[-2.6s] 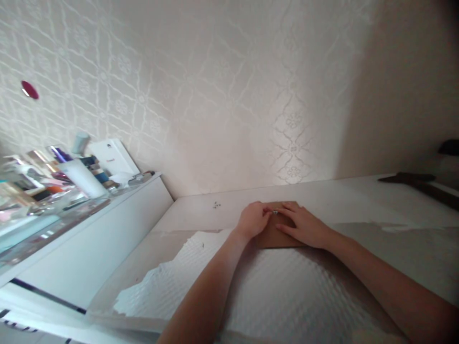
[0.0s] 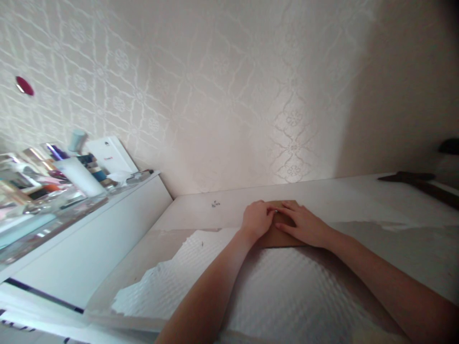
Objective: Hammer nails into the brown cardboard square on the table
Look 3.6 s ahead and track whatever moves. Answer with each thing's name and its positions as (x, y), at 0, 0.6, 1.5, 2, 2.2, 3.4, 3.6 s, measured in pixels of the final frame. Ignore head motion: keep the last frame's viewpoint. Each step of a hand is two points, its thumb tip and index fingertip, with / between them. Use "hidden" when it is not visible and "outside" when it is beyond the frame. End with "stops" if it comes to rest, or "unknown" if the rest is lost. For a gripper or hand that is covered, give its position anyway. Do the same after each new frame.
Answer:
small metal nail: (274, 211) (242, 200) (232, 199) (227, 199) (227, 199) hidden hidden
small metal nail: hidden (276, 211) (276, 211) (276, 210) (276, 210) (219, 199) hidden
left hand: (273, 211)/(275, 211) (243, 199)/(244, 199) (245, 200)/(246, 199) (274, 211)/(279, 211) (274, 211)/(277, 212) (219, 201)/(219, 197) (230, 197)/(231, 195)

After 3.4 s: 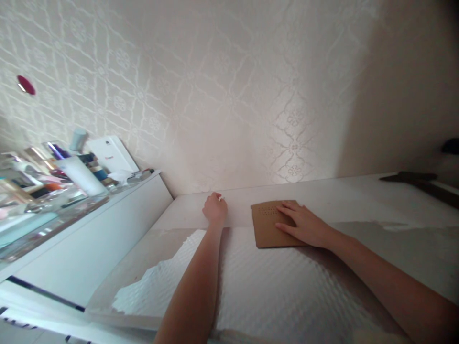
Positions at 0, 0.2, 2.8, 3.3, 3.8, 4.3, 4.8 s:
brown cardboard square: (278, 225) (278, 225) (144, 244) stops
hammer with dark wooden handle: (430, 187) (430, 187) hidden hidden (404, 208) (262, 262) (188, 238)
left hand: (220, 200)/(220, 197) (230, 197)/(231, 194) (168, 242)/(172, 241) (168, 241)/(171, 239) (181, 243)/(185, 237) (282, 243)/(283, 244) (206, 222)/(207, 224)

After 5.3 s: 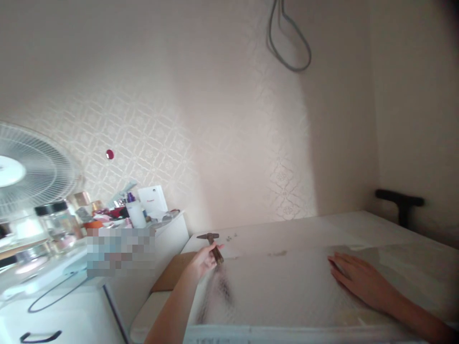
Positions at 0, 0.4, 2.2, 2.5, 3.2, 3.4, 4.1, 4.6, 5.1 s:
hammer with dark wooden handle: (214, 248) (215, 250) (205, 261) stops
left hand: (216, 244)/(221, 246) (221, 243)/(221, 246) (277, 298)/(269, 280) (276, 298)/(268, 280) (277, 299)/(269, 280) (277, 295)/(268, 276) (282, 254)/(273, 246) (283, 248)/(273, 240) (285, 248)/(274, 240)

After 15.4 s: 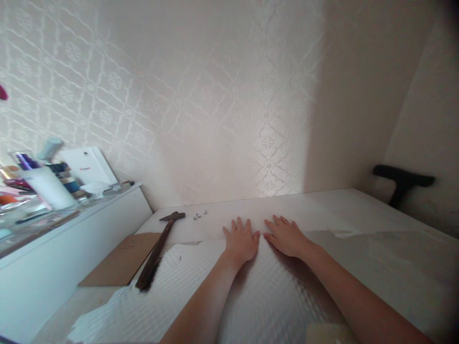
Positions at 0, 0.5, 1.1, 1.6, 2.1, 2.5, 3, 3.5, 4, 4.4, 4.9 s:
brown cardboard square: (122, 259) (122, 259) (122, 259) (122, 259) (122, 259) (122, 259) (122, 259) (122, 259) (111, 263) (107, 259) (179, 220)

